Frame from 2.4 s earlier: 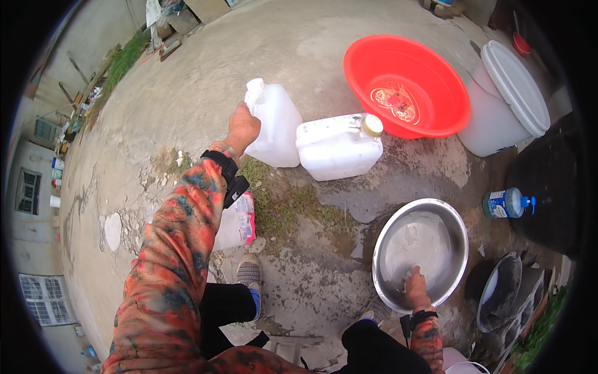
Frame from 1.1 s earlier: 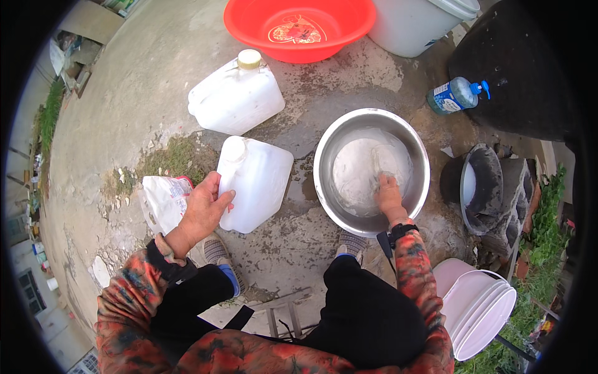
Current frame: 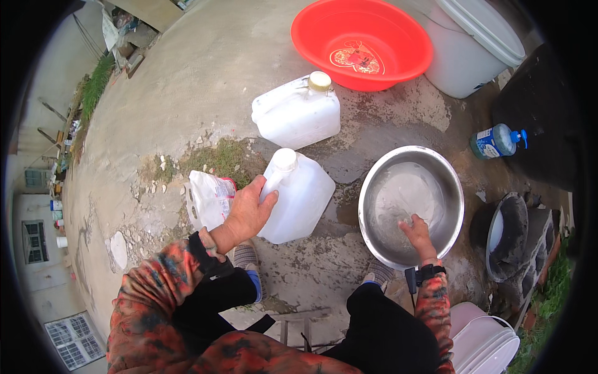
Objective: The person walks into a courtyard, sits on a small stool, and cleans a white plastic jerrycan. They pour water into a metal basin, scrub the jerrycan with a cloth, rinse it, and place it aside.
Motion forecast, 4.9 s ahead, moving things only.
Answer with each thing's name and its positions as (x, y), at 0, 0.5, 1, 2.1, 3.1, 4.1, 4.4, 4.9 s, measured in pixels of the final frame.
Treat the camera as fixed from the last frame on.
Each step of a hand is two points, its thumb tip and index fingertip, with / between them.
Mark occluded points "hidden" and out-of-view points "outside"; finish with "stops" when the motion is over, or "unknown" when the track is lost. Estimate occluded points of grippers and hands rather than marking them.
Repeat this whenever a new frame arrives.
white jerrycan with white cap: (295, 196) (239, 159) (233, 144) (224, 152) stops
small whitish cloth: (405, 223) (411, 222) (416, 220) (502, 245) (464, 184) (293, 208) (297, 203) (293, 202)
left hand: (274, 195)/(268, 191) (217, 153)/(214, 157) (209, 148)/(203, 143) (57, 181)/(68, 147) (270, 250)/(279, 236) (291, 221)/(284, 207) (280, 200)/(274, 203) (290, 212)/(288, 200)
right hand: (405, 225)/(411, 221) (417, 225)/(419, 214) (412, 221)/(415, 217) (508, 235)/(512, 229) (463, 198)/(469, 170) (303, 219)/(302, 202) (318, 203)/(329, 202) (307, 200)/(306, 193)

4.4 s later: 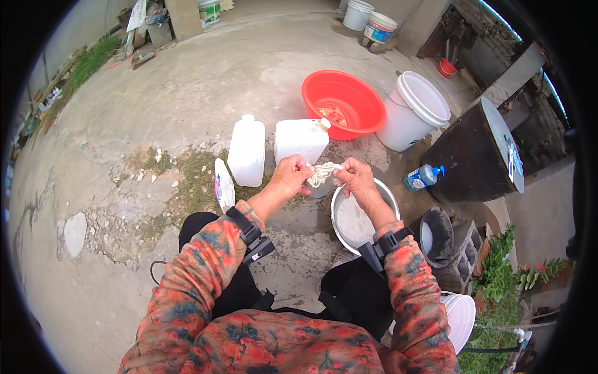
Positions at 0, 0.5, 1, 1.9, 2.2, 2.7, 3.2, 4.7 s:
small whitish cloth: (322, 173) (316, 176) (316, 170) (310, 177) (307, 172) (308, 173) (299, 168) (306, 180)
left hand: (313, 170)/(308, 173) (313, 181)/(310, 176) (302, 161)/(297, 164) (310, 175)/(314, 167) (308, 166)/(304, 166) (307, 175)/(311, 160) (298, 173)/(301, 162) (305, 181)/(312, 173)
right hand: (334, 173)/(338, 173) (327, 172)/(324, 171) (328, 168)/(326, 166) (319, 174)/(318, 171) (317, 172)/(318, 165) (318, 174)/(315, 170) (317, 173)/(317, 171) (368, 356)/(373, 349)

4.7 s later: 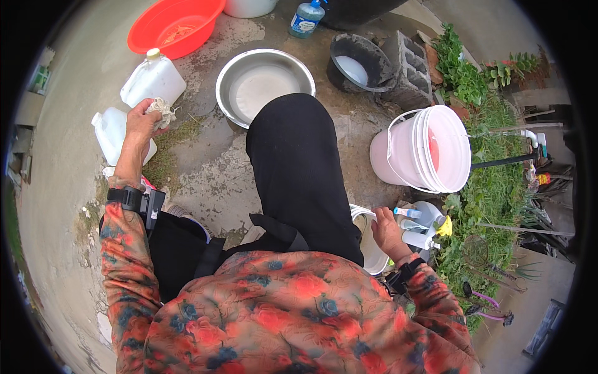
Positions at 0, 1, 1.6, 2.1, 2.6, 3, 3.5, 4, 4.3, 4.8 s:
small whitish cloth: (162, 112) (145, 136) (142, 138) (168, 134) (163, 135) (167, 133) (169, 138) (166, 142) (167, 140) (159, 148)
gray scouring pad: hidden (414, 287) (409, 279) (382, 213) (320, 104) (264, 100) stops
square white plastic bucket: (368, 241) (368, 241) (368, 241) (368, 241) (368, 241) (368, 241) (369, 239) (375, 216) (377, 208) (379, 197)
left hand: (160, 115)/(164, 102) (143, 136)/(148, 127) (140, 138)/(143, 127) (166, 138)/(165, 128) (162, 141)/(161, 130) (162, 141)/(167, 124) (164, 146)/(170, 129) (162, 148)/(168, 133) (162, 147)/(169, 134) (155, 154)/(160, 143)
right hand: (375, 223)/(374, 213) (392, 281)/(394, 282) (406, 282)/(410, 285) (416, 221)/(420, 207) (334, 100)/(333, 76) (377, 195)/(371, 183) (382, 218)/(380, 214) (388, 188)/(386, 187) (388, 181)/(385, 179) (426, 164)/(428, 167)

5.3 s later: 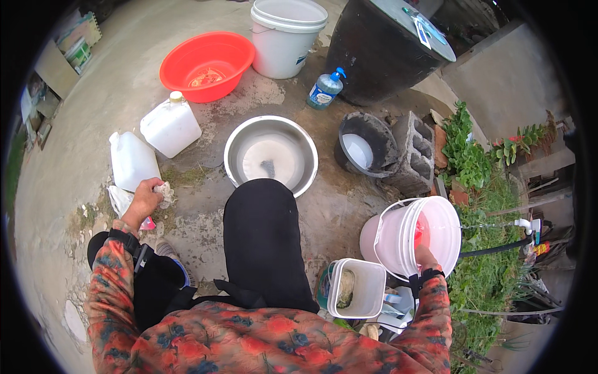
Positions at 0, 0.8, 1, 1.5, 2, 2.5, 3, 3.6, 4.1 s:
small whitish cloth: (163, 193) (170, 185) (168, 186) (170, 192) (180, 193) (184, 195) (184, 193) (203, 159) (224, 177)
red plastic water ladle: (421, 231) (439, 232) (449, 220) (352, 118) (330, 38) outside outside outside outside
left hand: (159, 198)/(162, 186) (165, 192)/(169, 180) (165, 191)/(168, 180) (165, 196)/(169, 185) (176, 198)/(180, 186) (180, 199)/(185, 187) (180, 198)/(186, 188) (197, 165)/(198, 151) (200, 153)/(198, 144)
right hand: (413, 254)/(413, 255) (450, 263)/(459, 249) (457, 250)/(464, 235) (389, 164)/(400, 156) (357, 81)/(368, 82) (394, 31)/(406, 25) (399, 36)/(400, 21) (340, 43)/(336, 28) (232, 183)/(223, 169)

